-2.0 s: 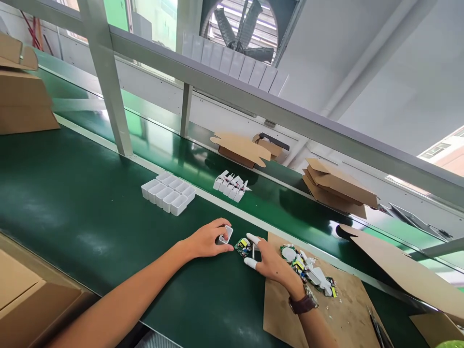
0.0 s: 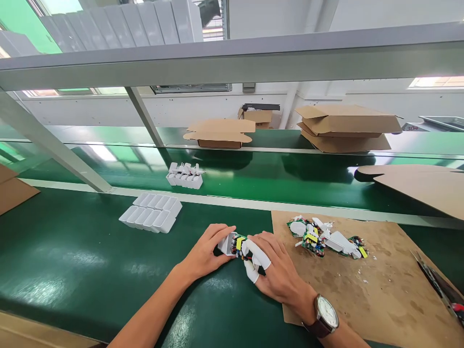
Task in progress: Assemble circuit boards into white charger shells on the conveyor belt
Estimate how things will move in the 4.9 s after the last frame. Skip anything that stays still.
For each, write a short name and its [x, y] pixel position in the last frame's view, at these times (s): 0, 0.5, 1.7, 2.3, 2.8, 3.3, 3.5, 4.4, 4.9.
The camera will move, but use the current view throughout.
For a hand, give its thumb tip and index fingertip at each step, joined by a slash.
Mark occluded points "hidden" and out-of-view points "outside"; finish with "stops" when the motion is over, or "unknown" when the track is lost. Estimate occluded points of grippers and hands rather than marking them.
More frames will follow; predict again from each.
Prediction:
white charger shell: [227, 245] [229, 246] [229, 247] [231, 248] [237, 246] [232, 251] [231, 250] [232, 248] [240, 248]
circuit board with white plug cap: [240, 246] [239, 247] [240, 247] [233, 245] [235, 240] [233, 247] [232, 246] [232, 245] [235, 231]
left hand: [231, 252]/[235, 227] [234, 252]/[237, 230] [236, 256]/[240, 231] [234, 254]/[236, 225] [236, 258]/[231, 223] [234, 253]/[237, 236] [234, 253]/[237, 242] [234, 253]/[237, 237] [243, 264]/[236, 229]
right hand: [257, 258]/[246, 238] [256, 260]/[244, 239] [250, 258]/[242, 237] [246, 257]/[235, 242] [249, 257]/[237, 247] [247, 257]/[235, 242] [247, 257]/[235, 241] [248, 258]/[237, 241] [249, 242]/[240, 240]

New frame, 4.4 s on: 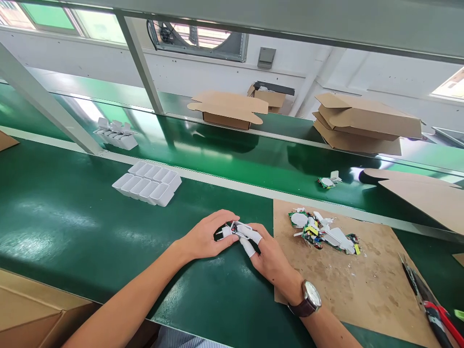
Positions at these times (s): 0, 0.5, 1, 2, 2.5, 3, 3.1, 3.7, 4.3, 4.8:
white charger shell: [232, 230] [241, 231] [243, 229] [266, 205] [268, 208] stops
circuit board with white plug cap: [234, 228] [239, 215] [242, 214] [270, 199] stops
white charger shell: [162, 195] [162, 195] [162, 195] [162, 195] [160, 195] [219, 207] [220, 212] [218, 220] [212, 215] [217, 220]
circuit board with white plug cap: [327, 183] [327, 183] [327, 183] [327, 183] [327, 183] [327, 183] [327, 183] [257, 168] [221, 246] [227, 242]
left hand: [234, 235]/[239, 221] [242, 246]/[241, 212] [246, 247]/[243, 215] [267, 213]/[266, 195] [171, 194]/[168, 190] [218, 212]/[214, 217] [221, 217]/[217, 219] [223, 233]/[221, 216] [217, 223]/[218, 207] [224, 230]/[224, 209]
right hand: [247, 241]/[239, 225] [251, 227]/[241, 223] [250, 225]/[240, 223] [240, 241]/[232, 237] [242, 241]/[232, 239] [254, 231]/[244, 222] [270, 208]/[262, 199] [261, 171]/[256, 168] [233, 236]/[229, 230] [245, 244]/[232, 224]

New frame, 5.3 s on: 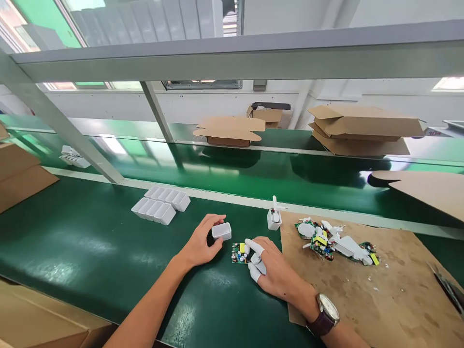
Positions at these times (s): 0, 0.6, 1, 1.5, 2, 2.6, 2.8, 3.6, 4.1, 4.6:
white charger shell: [222, 232] [221, 228] [233, 241] [235, 244] [236, 244] [236, 244] [235, 245] [243, 250] [239, 245] [242, 244]
circuit board with white plug cap: [241, 253] [245, 240] [243, 243] [241, 244] [241, 245] [243, 245] [243, 245] [246, 247] [242, 241] [240, 244]
left hand: [218, 235]/[225, 217] [225, 233]/[221, 211] [232, 245]/[237, 220] [232, 247]/[241, 222] [232, 248]/[241, 224] [233, 248]/[243, 223] [234, 248]/[242, 223] [241, 257]/[249, 232] [240, 251]/[237, 219] [239, 251]/[236, 219]
right hand: [257, 260]/[243, 240] [265, 251]/[255, 232] [263, 257]/[255, 236] [261, 259]/[254, 237] [261, 259]/[255, 236] [260, 257]/[254, 236] [259, 257]/[254, 235] [251, 261]/[252, 238] [252, 254]/[240, 241] [252, 255]/[241, 240]

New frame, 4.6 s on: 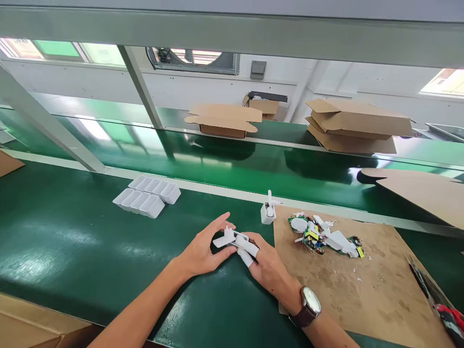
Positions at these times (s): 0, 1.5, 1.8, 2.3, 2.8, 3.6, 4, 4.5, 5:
white charger shell: [236, 240] [239, 243] [233, 234] [249, 212] [260, 209] stops
circuit board with white plug cap: [232, 237] [239, 227] [238, 227] [251, 206] [262, 202] stops
white charger shell: [171, 194] [171, 194] [171, 194] [171, 194] [171, 194] [215, 213] [215, 222] [215, 225] [220, 229]
circuit board with white plug cap: [312, 239] [312, 239] [312, 239] [312, 239] [312, 239] [312, 239] [328, 236] [251, 246] [244, 248]
left hand: [231, 246]/[229, 213] [238, 256]/[235, 225] [231, 241]/[230, 214] [251, 219]/[245, 195] [256, 215]/[252, 193] [217, 218]/[210, 224] [224, 232]/[213, 234] [221, 235]/[214, 235] [223, 243]/[218, 239]
right hand: [244, 250]/[234, 235] [247, 239]/[235, 241] [244, 246]/[238, 234] [229, 266]/[234, 266] [236, 270]/[236, 269] [265, 248]/[261, 241] [323, 235]/[321, 221] [245, 251]/[250, 226] [256, 253]/[248, 230]

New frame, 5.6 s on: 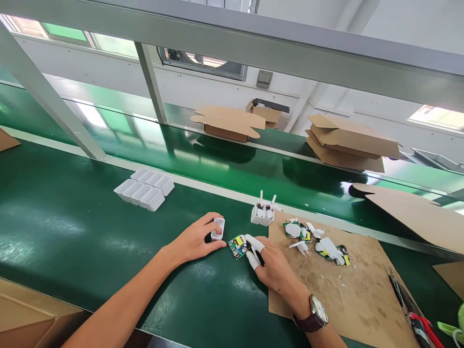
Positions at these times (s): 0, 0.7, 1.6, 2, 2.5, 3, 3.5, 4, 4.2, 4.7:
white charger shell: [218, 228] [218, 228] [224, 237] [225, 239] stops
left hand: [222, 241]/[218, 237] [215, 241]/[223, 211] [230, 248]/[234, 224] [228, 243]/[239, 225] stops
right hand: [255, 252]/[243, 234] [249, 257]/[241, 238] [257, 255]/[256, 235] [254, 258]/[253, 236] stops

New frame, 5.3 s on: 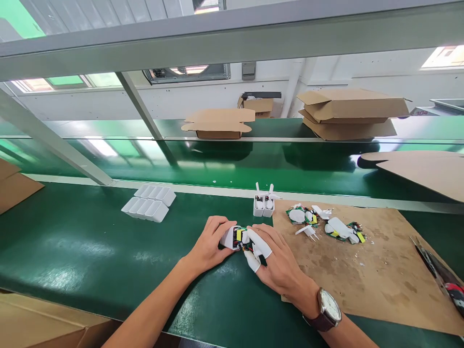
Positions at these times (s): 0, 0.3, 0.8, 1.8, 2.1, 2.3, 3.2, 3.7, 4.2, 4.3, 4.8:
white charger shell: [229, 238] [228, 238] [229, 238] [230, 239] [232, 241] [232, 241] [231, 240] [239, 238] [235, 242] [235, 241] [241, 239]
left hand: [236, 242]/[237, 222] [235, 242]/[237, 222] [235, 242]/[237, 222] [236, 242]/[239, 222] [238, 243]/[241, 222] [236, 242]/[241, 224] [237, 246]/[239, 224] [234, 247]/[241, 227] [227, 231]/[234, 216] [227, 232]/[232, 213] [235, 246]/[227, 208]
right hand: [253, 249]/[247, 227] [253, 248]/[247, 226] [253, 247]/[246, 227] [251, 248]/[246, 227] [249, 248]/[242, 228] [250, 250]/[242, 230] [252, 251]/[246, 228] [259, 244]/[253, 225] [245, 251]/[235, 235] [243, 251]/[233, 236] [253, 247]/[239, 238]

